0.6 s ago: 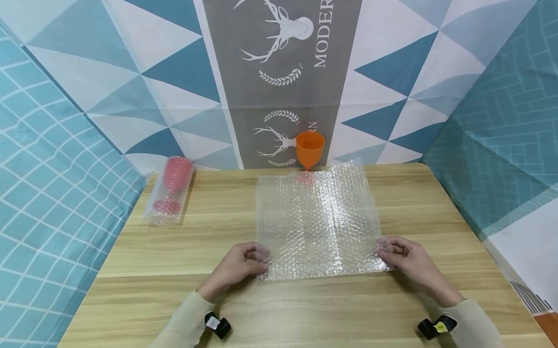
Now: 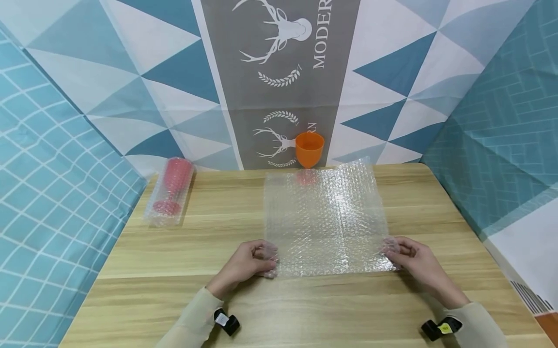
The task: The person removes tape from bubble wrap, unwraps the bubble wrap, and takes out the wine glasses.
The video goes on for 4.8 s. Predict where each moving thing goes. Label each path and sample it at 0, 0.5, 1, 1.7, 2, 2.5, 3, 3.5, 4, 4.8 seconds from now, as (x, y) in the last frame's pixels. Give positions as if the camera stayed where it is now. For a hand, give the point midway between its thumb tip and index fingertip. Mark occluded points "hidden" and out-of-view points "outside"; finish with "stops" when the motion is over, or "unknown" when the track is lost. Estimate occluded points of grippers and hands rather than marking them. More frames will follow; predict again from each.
clear bubble wrap sheet: (326, 220) (331, 220) (336, 218) (346, 214) (353, 212) (360, 211) (366, 210) (372, 207) (376, 206) (379, 201)
left hand: (272, 261) (278, 259) (280, 256) (289, 252) (296, 251) (303, 250) (309, 249) (311, 244) (314, 241) (322, 235)
right hand: (383, 248) (387, 250) (391, 250) (404, 245) (412, 240) (419, 240) (426, 240) (430, 240) (433, 239) (435, 233)

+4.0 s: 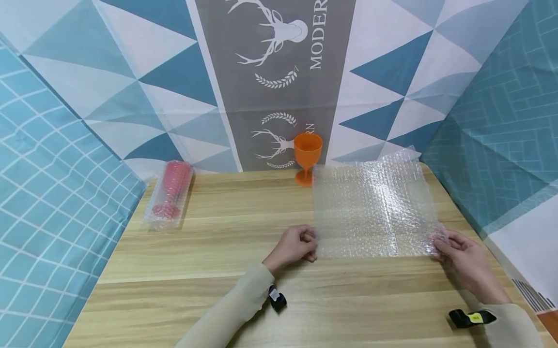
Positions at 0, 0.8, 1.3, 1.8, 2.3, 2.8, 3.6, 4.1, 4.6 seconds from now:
clear bubble wrap sheet: (375, 206) (378, 201) (382, 197) (386, 196) (387, 199) (390, 198) (392, 199) (394, 200) (398, 201)
left hand: (314, 242) (321, 236) (323, 233) (328, 230) (332, 225) (336, 222) (340, 223) (341, 220) (345, 219)
right hand: (433, 238) (435, 233) (439, 229) (441, 227) (445, 226) (449, 223) (454, 221) (466, 222) (462, 212)

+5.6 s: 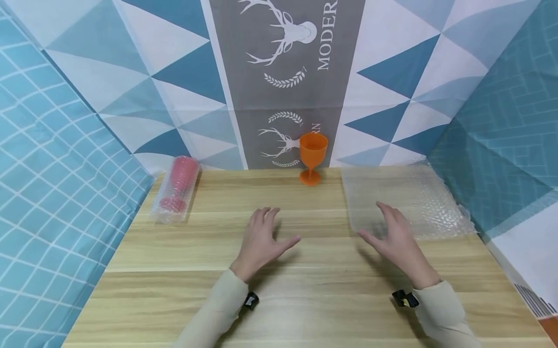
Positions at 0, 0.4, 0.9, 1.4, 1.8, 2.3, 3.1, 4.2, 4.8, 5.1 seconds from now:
left hand: (284, 224) (266, 228) unknown
right hand: (366, 219) (345, 224) (329, 231) (320, 234) (313, 235) (301, 233) (283, 224) (263, 224) (258, 228) (258, 228)

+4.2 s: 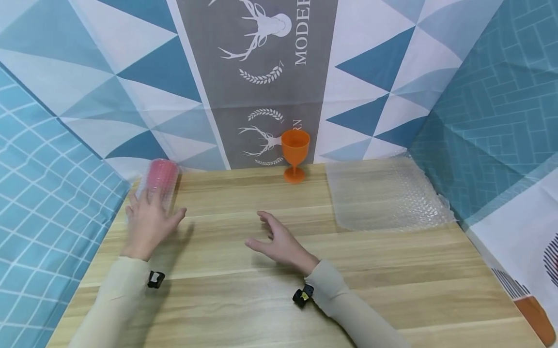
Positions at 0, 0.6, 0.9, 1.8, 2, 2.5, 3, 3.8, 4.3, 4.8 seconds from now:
bubble-wrapped pink wine glass: (156, 193) (156, 193) (156, 195) (159, 201) (162, 202) (166, 205) (171, 209) (189, 223) (200, 228) (211, 234)
left hand: (165, 199) (153, 198) (152, 198) (152, 206) (155, 207) (158, 209) (164, 214) (182, 227) (191, 235) (202, 236)

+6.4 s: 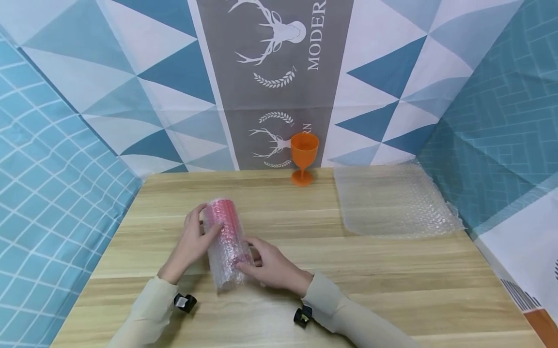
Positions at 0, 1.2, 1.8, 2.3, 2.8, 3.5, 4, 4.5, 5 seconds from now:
bubble-wrapped pink wine glass: (227, 244) (239, 256) (244, 257) (248, 257) (253, 257) (251, 259) (247, 263) (251, 262) (254, 261)
left hand: (206, 213) (222, 220) (227, 222) (233, 220) (242, 219) (234, 221) stops
right hand: (232, 253) (248, 269) (256, 271) (266, 262) (254, 258) (252, 262) (254, 261) stops

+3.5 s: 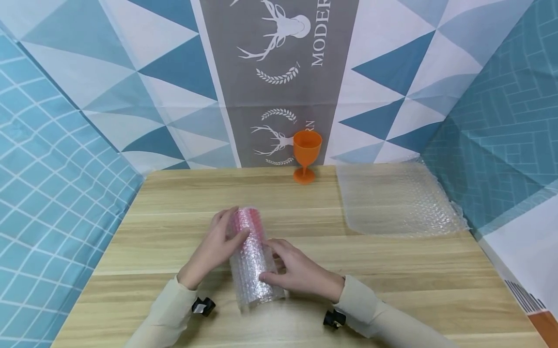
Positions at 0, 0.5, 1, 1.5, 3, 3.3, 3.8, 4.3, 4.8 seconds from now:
bubble-wrapped pink wine glass: (253, 258) (249, 262) (253, 261) (256, 260) (267, 263) (267, 262) (262, 265) (265, 264) (269, 263)
left hand: (236, 219) (236, 223) (240, 220) (238, 222) (262, 226) (258, 223) (250, 227) (257, 228) (261, 228)
right hand: (254, 261) (255, 260) (256, 258) (259, 258) (265, 249) (264, 251) (260, 253) (265, 244) (268, 225)

